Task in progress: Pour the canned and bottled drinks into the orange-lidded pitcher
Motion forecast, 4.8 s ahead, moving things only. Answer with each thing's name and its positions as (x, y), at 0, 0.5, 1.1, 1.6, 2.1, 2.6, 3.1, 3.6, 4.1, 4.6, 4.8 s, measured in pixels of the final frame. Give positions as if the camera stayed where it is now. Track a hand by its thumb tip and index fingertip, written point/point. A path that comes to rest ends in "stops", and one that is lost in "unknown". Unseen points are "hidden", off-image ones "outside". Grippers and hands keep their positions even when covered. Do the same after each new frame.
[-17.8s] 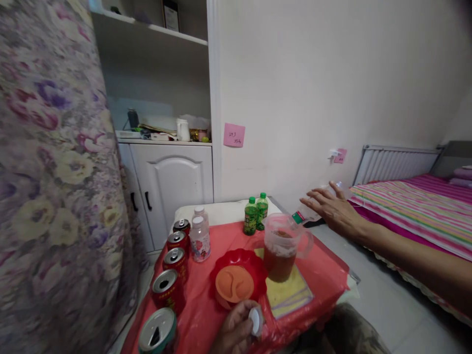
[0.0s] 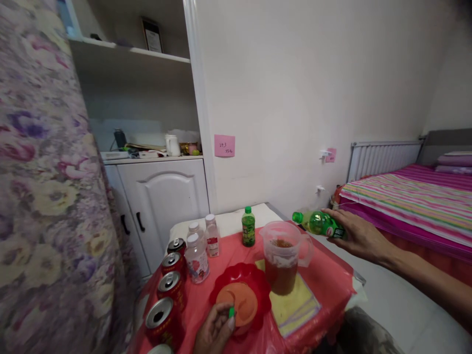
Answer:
green tea bottle: (320, 223) (318, 220) (315, 219) (315, 220) (314, 220) (313, 219) (309, 220) (308, 216) (308, 212) stops
right hand: (329, 234)/(322, 213) (329, 229)/(319, 209) (327, 227)/(317, 209) (326, 227)/(317, 208) (326, 226)/(316, 208) (326, 225)/(315, 208) (321, 226)/(311, 209) (320, 221)/(309, 204) (321, 217)/(310, 201) stops

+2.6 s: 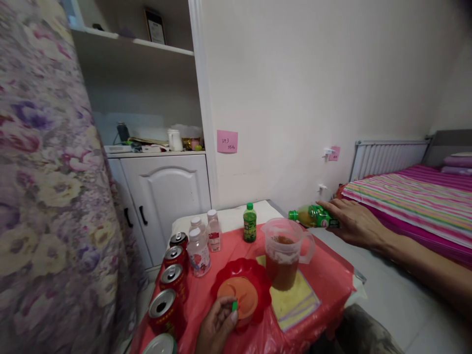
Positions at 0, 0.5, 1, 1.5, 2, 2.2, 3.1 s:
green tea bottle: (315, 216) (311, 217) (310, 214) (311, 210) (312, 208) stops
right hand: (328, 223)/(318, 205) (323, 223)/(313, 206) (322, 218)/(312, 201) (323, 215)/(313, 198) (324, 213)/(315, 196) stops

